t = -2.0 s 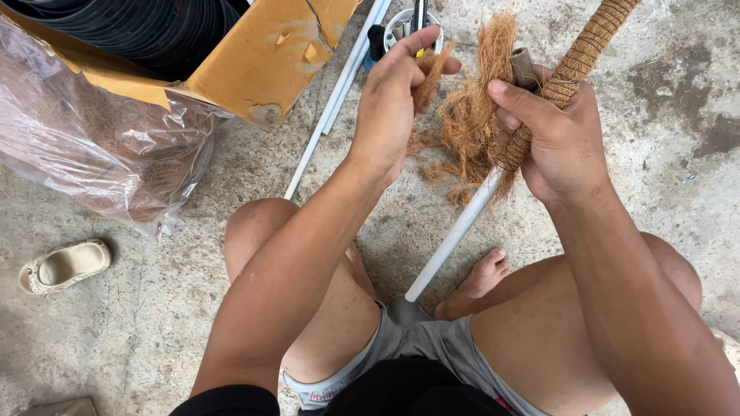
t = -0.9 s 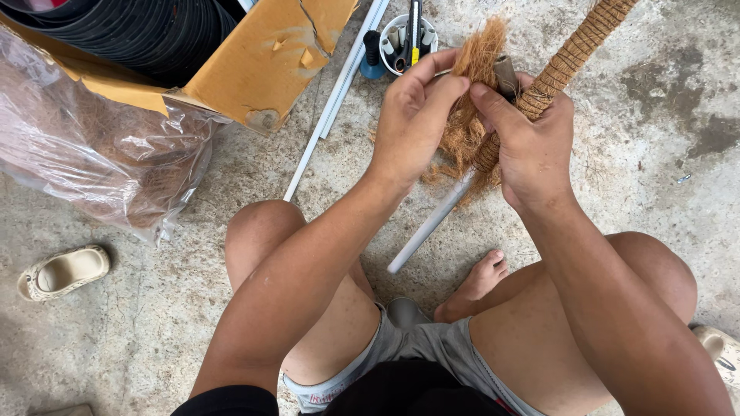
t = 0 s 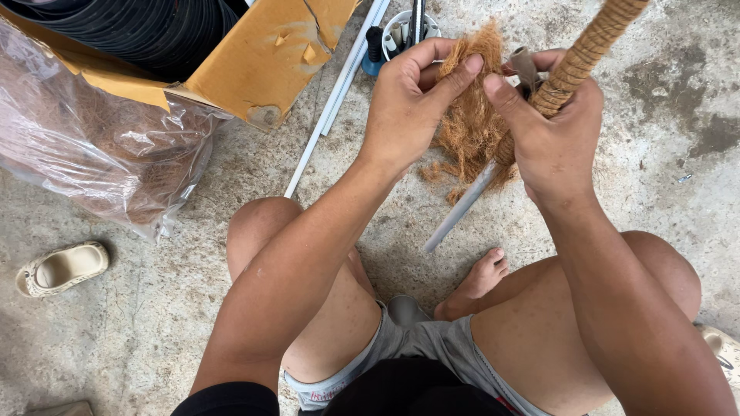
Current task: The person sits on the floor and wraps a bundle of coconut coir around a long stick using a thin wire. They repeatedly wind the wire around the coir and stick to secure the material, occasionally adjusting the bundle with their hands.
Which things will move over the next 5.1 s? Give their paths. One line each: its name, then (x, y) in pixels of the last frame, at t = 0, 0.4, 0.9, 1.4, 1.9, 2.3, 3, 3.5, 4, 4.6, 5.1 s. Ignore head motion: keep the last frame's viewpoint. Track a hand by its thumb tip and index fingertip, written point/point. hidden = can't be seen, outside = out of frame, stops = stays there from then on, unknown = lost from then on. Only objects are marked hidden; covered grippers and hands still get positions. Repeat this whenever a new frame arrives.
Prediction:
coir-wrapped white pipe: (549, 101) (550, 95) (557, 95) (555, 83) (543, 90) (540, 84) (549, 86) (550, 85) (526, 73) (512, 62) (497, 156)
cardboard tube spool of thin wire: (526, 69) (523, 69) (533, 66) hidden hidden hidden hidden (603, 18) (564, 99) (465, 161) (491, 152)
tuft of brown coconut coir: (475, 58) (485, 60) (463, 66) (499, 109) (499, 110) (500, 111) (512, 117) hidden hidden hidden hidden
left hand: (480, 63)/(474, 56) (484, 65)/(499, 63) (473, 66)/(477, 72) (496, 126)/(508, 105) (498, 123)/(515, 110) (495, 132)/(503, 106) (530, 129)/(512, 120) (535, 132)/(500, 114) (539, 114)/(542, 93) (463, 97)/(451, 70) (465, 154)/(464, 161)
right hand: (489, 77)/(512, 72) (493, 78)/(500, 85) (505, 69)/(510, 89) (579, 5)/(556, 28) (572, 4)/(550, 21) outside/(553, 21) (606, 5)/(556, 51) (553, 36)/(560, 56) (584, 31)/(559, 71) (453, 157)/(466, 166) (489, 154)/(506, 158)

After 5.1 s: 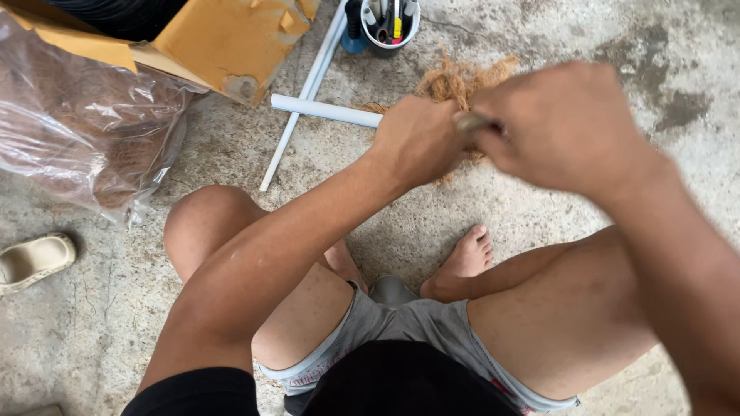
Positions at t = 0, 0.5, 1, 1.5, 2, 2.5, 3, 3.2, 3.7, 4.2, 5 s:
coir-wrapped white pipe: (480, 131) (542, 161) (557, 92) (471, 33) (493, 61) (524, 219) (522, 108) (487, 32) (434, 38) outside (511, 185)
cardboard tube spool of thin wire: (476, 121) (531, 111) (555, 71) (587, 96) (431, 171) (510, 141) (509, 86) (508, 56) (451, 122) (400, 181) (507, 32)
left hand: (449, 129)/(447, 136) (507, 187)/(473, 194) (534, 139)/(517, 157) (478, 67)/(457, 88) (469, 99)/(443, 91) (484, 232)/(471, 208) (472, 149)/(467, 122) (450, 86)/(425, 77) (396, 92)/(385, 59) (371, 31)/(365, 39) (468, 187)/(463, 174)
right hand: (475, 123)/(492, 127) (501, 124)/(522, 151) (534, 97)/(528, 103) (551, 87)/(562, 138) (429, 167)/(454, 169) (497, 162)/(545, 160) (487, 129)/(507, 149) (478, 67)/(494, 104) (433, 59)/(449, 100) (395, 172)/(413, 182) (472, 59)/(536, 76)

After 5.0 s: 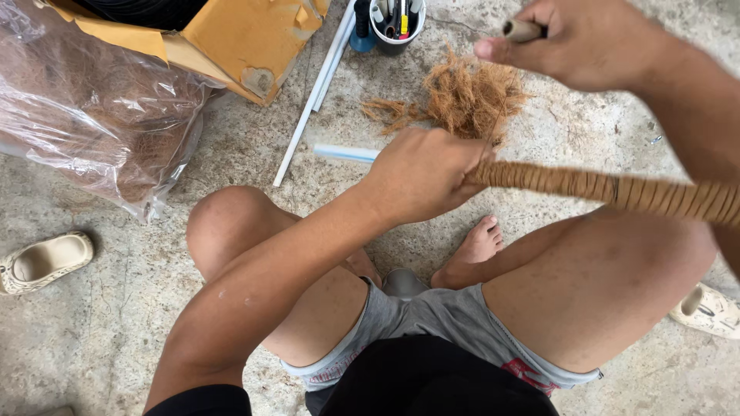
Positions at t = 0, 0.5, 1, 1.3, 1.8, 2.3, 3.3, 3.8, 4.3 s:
coir-wrapped white pipe: (532, 178) (412, 156) (418, 186) (416, 194) (436, 201) (439, 203) (495, 166) (521, 175) (420, 197)
cardboard tube spool of thin wire: (524, 31) (499, 183) (489, 218) (495, 233) (505, 221) (507, 220) (507, 104) (518, 119) (465, 244)
left hand: (488, 182)/(483, 169) (433, 189)/(424, 202) (420, 248)/(414, 263) (427, 250)/(433, 260) (444, 253)/(429, 271) (449, 261)/(444, 277) (462, 155)/(456, 160) (489, 189)/(477, 175) (425, 233)/(421, 252)
right hand: (490, 58)/(553, 73) (468, 178)/(496, 211) (462, 218)/(488, 247) (466, 227)/(491, 257) (477, 216)/(497, 248) (482, 215)/(499, 245) (487, 113)/(534, 129) (488, 128)/(521, 155) (442, 246)/(463, 270)

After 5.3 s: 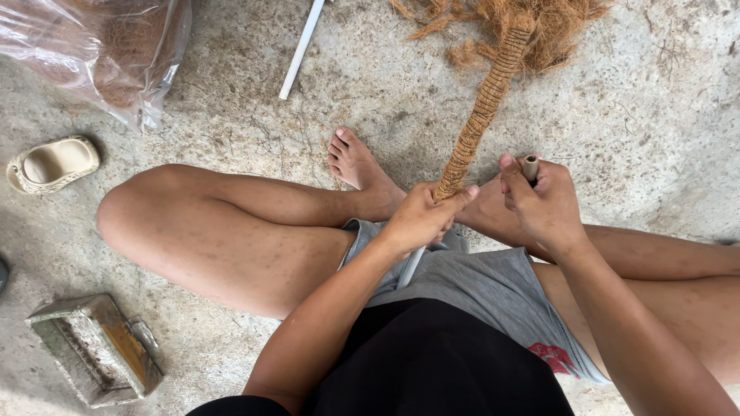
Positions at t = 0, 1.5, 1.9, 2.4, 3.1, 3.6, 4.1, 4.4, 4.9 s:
coir-wrapped white pipe: (471, 136) (498, 4) (516, 102) (545, 196) (508, 89) (537, 114) (521, 133) (500, 125) (468, 127)
cardboard tube spool of thin wire: (530, 169) (579, 98) (497, 126) (544, 109) (506, 154) (535, 182) (522, 185) (516, 172) (510, 167)
left hand: (472, 194)/(458, 211) (497, 38)/(475, 14) (478, 101)/(472, 110) (492, 172)/(485, 167) (476, 145)/(468, 153) (480, 182)/(484, 169) (478, 198)/(485, 176) (479, 191)/(483, 189) (470, 184)/(465, 184)
right hand: (502, 158)/(509, 196) (547, 63)/(544, 132) (485, 119)/(520, 132) (503, 129)/(557, 145) (476, 148)/(473, 156) (499, 178)/(484, 184) (490, 188)/(506, 211) (482, 178)/(481, 192) (469, 164)/(466, 166)

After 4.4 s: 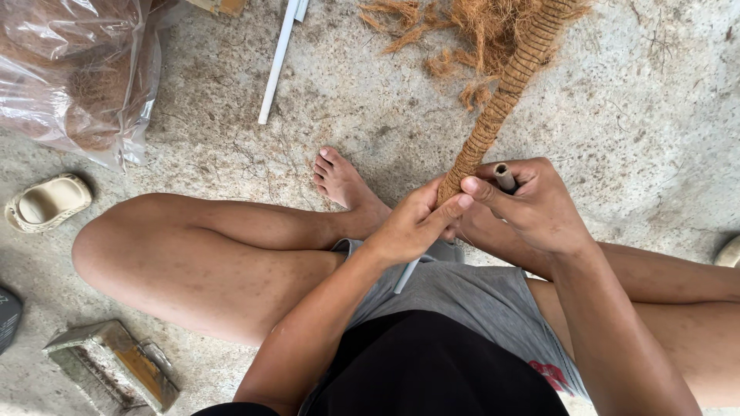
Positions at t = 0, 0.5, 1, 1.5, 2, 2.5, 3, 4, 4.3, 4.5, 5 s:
coir-wrapped white pipe: (486, 129) (454, 133) (480, 133) (465, 132) (465, 132) (451, 132) (424, 131) (444, 102) (492, 69) (468, 122) (527, 225)
cardboard tube spool of thin wire: (504, 178) (499, 171) (504, 164) (497, 173) (487, 173) (485, 165) (486, 159) (514, 165) (437, 165) (442, 158) (516, 149)
left hand: (468, 199)/(475, 194) (460, 190)/(456, 190) (472, 190)/(450, 174) (446, 188)/(474, 191) (453, 195)/(448, 189) (434, 180)/(457, 190) (404, 189)/(432, 206) (434, 147)/(421, 128) (458, 106)/(433, 90) (433, 135)/(439, 120) (478, 224)/(471, 197)
right hand: (469, 185)/(470, 199) (456, 171)/(455, 172) (460, 162)/(481, 194) (453, 174)/(448, 188) (444, 172)/(455, 191) (439, 170)/(444, 190) (445, 161)/(479, 209) (468, 145)/(488, 189) (437, 165)/(451, 167) (460, 158)/(475, 158) (501, 179)/(525, 182)

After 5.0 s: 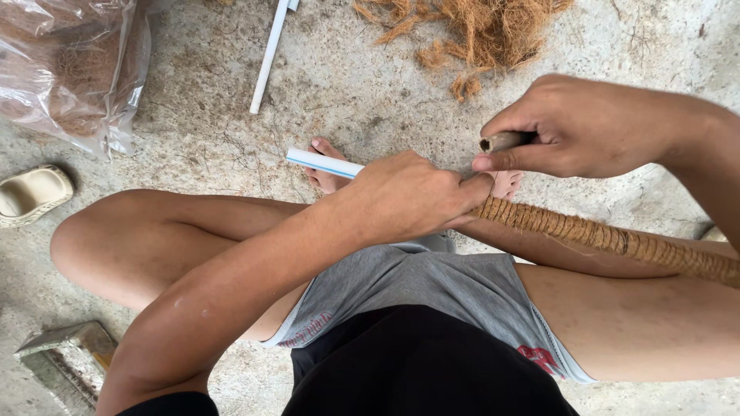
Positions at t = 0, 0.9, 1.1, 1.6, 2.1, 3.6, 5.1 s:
coir-wrapped white pipe: (515, 216) (494, 91) (508, 92) (494, 101) (476, 104) (494, 145) (438, 40)
cardboard tube spool of thin wire: (504, 142) (497, 141) (498, 150) (500, 161) (515, 128) (504, 121) (472, 113)
left hand: (467, 216)/(461, 189) (466, 135)/(453, 117) (459, 155)/(448, 126) (459, 162)/(460, 156) (468, 146)/(452, 129) (468, 156)/(472, 126) (441, 113)/(428, 62)
right hand: (490, 171)/(513, 175) (467, 129)/(461, 137) (465, 140)/(456, 145) (466, 156)/(452, 147) (495, 120)/(477, 136) (509, 131)/(512, 126) (438, 100)/(438, 99)

